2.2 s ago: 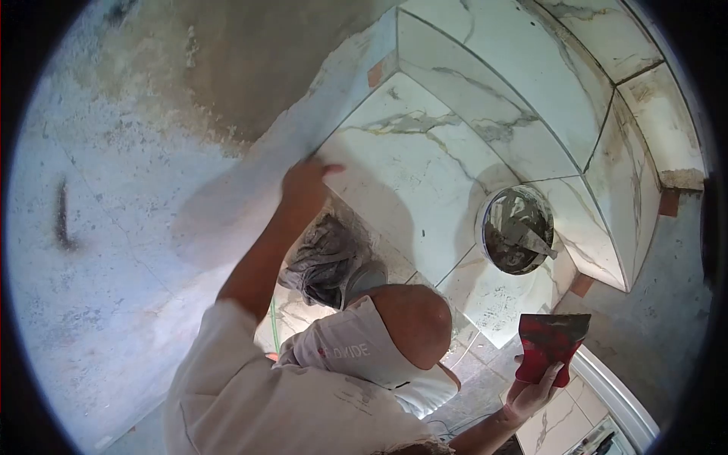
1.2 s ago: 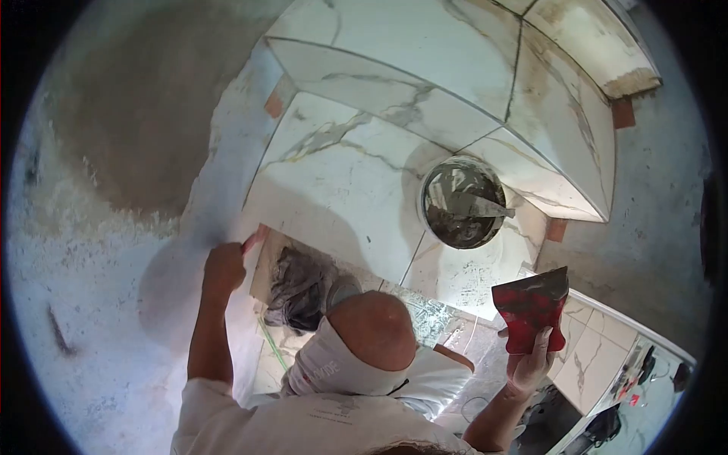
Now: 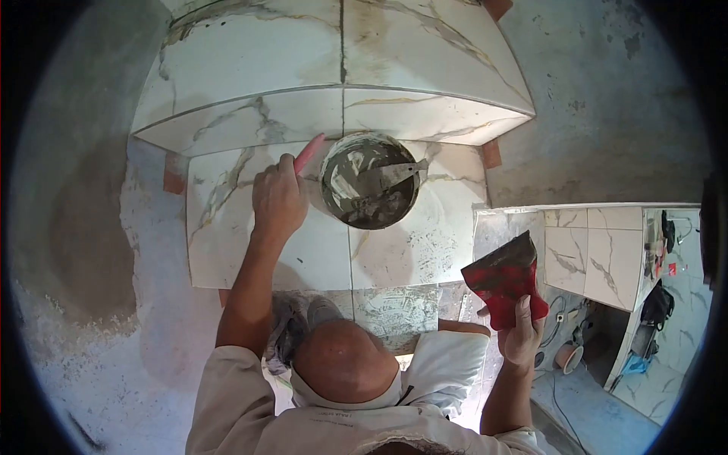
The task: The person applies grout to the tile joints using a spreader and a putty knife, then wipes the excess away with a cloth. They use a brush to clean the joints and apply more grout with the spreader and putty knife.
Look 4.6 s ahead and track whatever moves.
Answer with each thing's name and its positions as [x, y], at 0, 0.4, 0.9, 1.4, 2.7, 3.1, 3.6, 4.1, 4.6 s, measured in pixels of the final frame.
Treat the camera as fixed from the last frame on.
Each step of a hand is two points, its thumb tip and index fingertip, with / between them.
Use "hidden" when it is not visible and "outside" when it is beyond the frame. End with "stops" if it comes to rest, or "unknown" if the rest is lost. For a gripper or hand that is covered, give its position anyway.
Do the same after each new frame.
red plastic grout spreader: [505, 281] [513, 285] [508, 275] [516, 287] [531, 328] [536, 337] [540, 346] [547, 341] [546, 343]
paintbrush with red handle: [298, 166] [298, 183] [162, 240] [254, 170] [363, 166] [422, 168] [467, 151] [472, 143] [478, 159]
white bucket of grey grout: [370, 181] [349, 188] [222, 239] stops
left hand: [301, 169]/[294, 169] [298, 186]/[289, 188] [180, 235]/[179, 237] [266, 156]/[261, 153] [355, 158]/[354, 161] [425, 162]/[425, 157] [486, 155]/[481, 157] [484, 143]/[477, 148] [490, 160]/[483, 164]
right hand: [527, 292]/[514, 265] [532, 295]/[518, 273] [533, 285]/[518, 262] [538, 299]/[526, 274] [548, 340]/[540, 319] [553, 353]/[551, 329] [553, 358]/[549, 339] [557, 354]/[554, 332] [556, 355]/[553, 334]

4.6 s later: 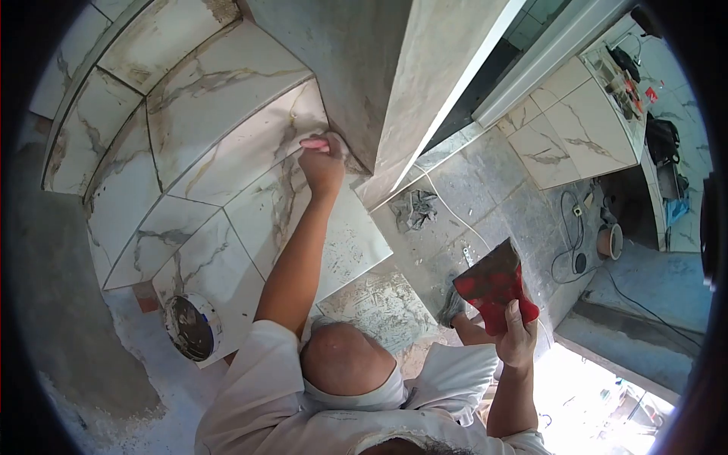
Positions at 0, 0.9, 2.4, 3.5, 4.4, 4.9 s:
red plastic grout spreader: [495, 286] [495, 286] [496, 288] [487, 292] [355, 246] [315, 164]
paintbrush with red handle: [323, 144] [360, 183] [266, 229] [331, 147] [274, 164] [311, 149]
left hand: [334, 136]/[333, 144] [360, 169]/[354, 181] [286, 218]/[289, 226] [326, 149]/[335, 137] [284, 158]/[283, 145] [309, 146]/[306, 127]
right hand: [513, 296]/[505, 268] [516, 299]/[506, 265] [513, 299]/[508, 269] [506, 300]/[500, 272] [368, 262]/[373, 217] [317, 186]/[334, 136]

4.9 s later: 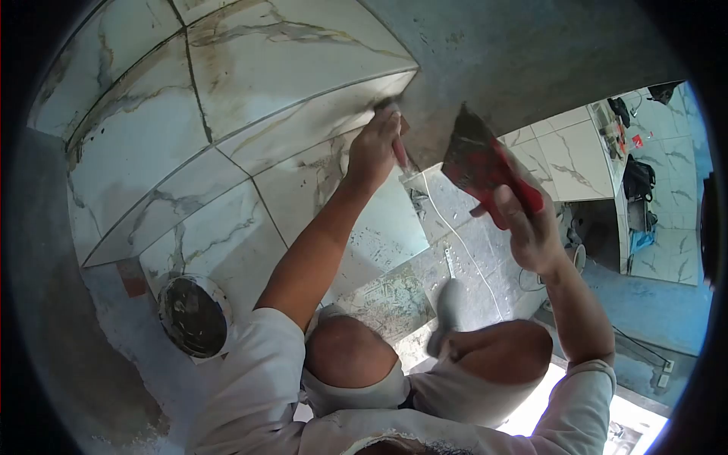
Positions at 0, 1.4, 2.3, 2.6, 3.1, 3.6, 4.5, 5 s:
red plastic grout spreader: [483, 165] [463, 193] [428, 208] [433, 208] [402, 212] [399, 209] [435, 202] [447, 200]
paintbrush with red handle: [395, 136] [337, 187] [187, 243] [104, 299] [137, 262] [201, 240] [275, 201] [263, 216]
left hand: [392, 133]/[396, 114] [341, 186]/[341, 157] [176, 242]/[167, 234] [110, 279]/[105, 278] [137, 270]/[134, 259] [188, 250]/[193, 249] [272, 204]/[268, 199] [262, 213]/[258, 205]
right hand: [506, 188]/[492, 145] [488, 207]/[463, 175] [454, 219]/[436, 181] [450, 218]/[439, 183] [416, 218]/[410, 181] [414, 216]/[408, 178] [455, 211]/[447, 179] [467, 208]/[455, 178]

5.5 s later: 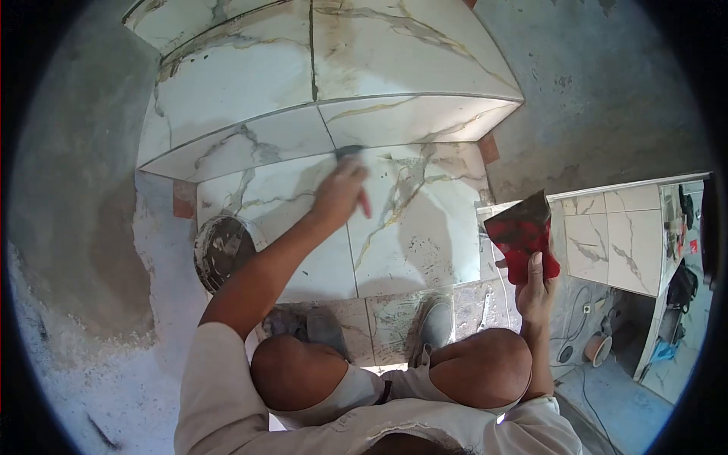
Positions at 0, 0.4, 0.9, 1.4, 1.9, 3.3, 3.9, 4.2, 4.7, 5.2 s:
red plastic grout spreader: [521, 235] [536, 243] [524, 218] [463, 138] [472, 116] [473, 120] [436, 137] [457, 115] [434, 117] [526, 126]
paintbrush with red handle: [357, 180] [389, 177] [414, 197] [356, 247] stops
left hand: [359, 191]/[370, 174] [397, 183]/[410, 165] [426, 193]/[419, 192] [338, 259]/[331, 258] [316, 283]/[314, 279] [318, 275]/[315, 275] stops
right hand: [538, 249]/[532, 218] [552, 261]/[547, 227] [531, 232]/[527, 199] [451, 151]/[452, 130] [457, 131]/[455, 110] [458, 144]/[492, 106] [433, 156]/[433, 122] [445, 146]/[476, 99] [423, 144]/[425, 112] [516, 146]/[526, 120]

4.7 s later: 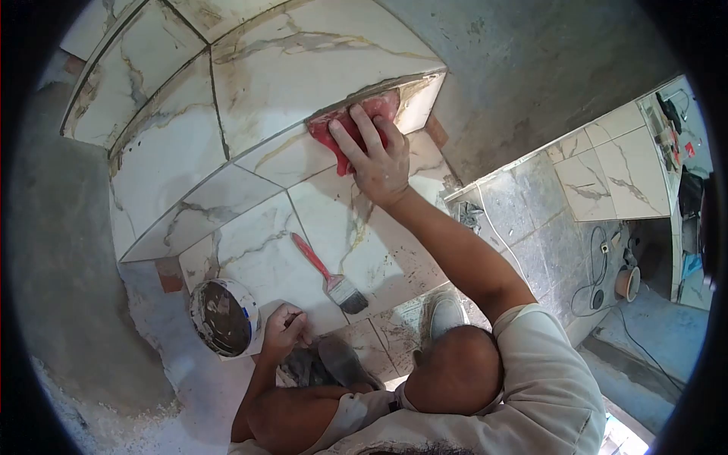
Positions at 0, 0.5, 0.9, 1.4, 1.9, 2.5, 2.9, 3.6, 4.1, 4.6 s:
red plastic grout spreader: [353, 126] [450, 96] [434, 111] [355, 160] [349, 156] [324, 143] [310, 150] [320, 173] [277, 163] [307, 205]
right hand: [354, 157]/[337, 126] [446, 124]/[448, 90] [445, 93]/[436, 91] [358, 187]/[326, 172] [351, 173]/[330, 154] [322, 172]/[299, 148] [319, 183]/[311, 138] [328, 189]/[308, 166] [288, 200]/[273, 152] [329, 204]/[314, 186]

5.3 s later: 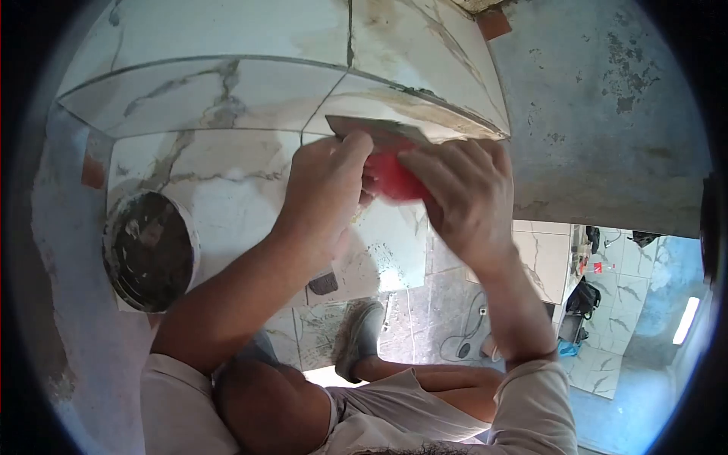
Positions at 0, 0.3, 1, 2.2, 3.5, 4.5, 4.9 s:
red plastic grout spreader: [389, 157] [413, 85] [434, 46] [417, 100] [407, 83] [427, 77] [448, 108]
left hand: [366, 131]/[376, 152] [342, 191]/[348, 223] [294, 229]/[295, 248] unknown
right hand: [418, 179]/[415, 149] [441, 85]/[431, 60] [451, 50]/[446, 24] [448, 96]/[445, 86] [433, 86]/[448, 92] [442, 81]/[466, 92] [469, 111]/[484, 118]

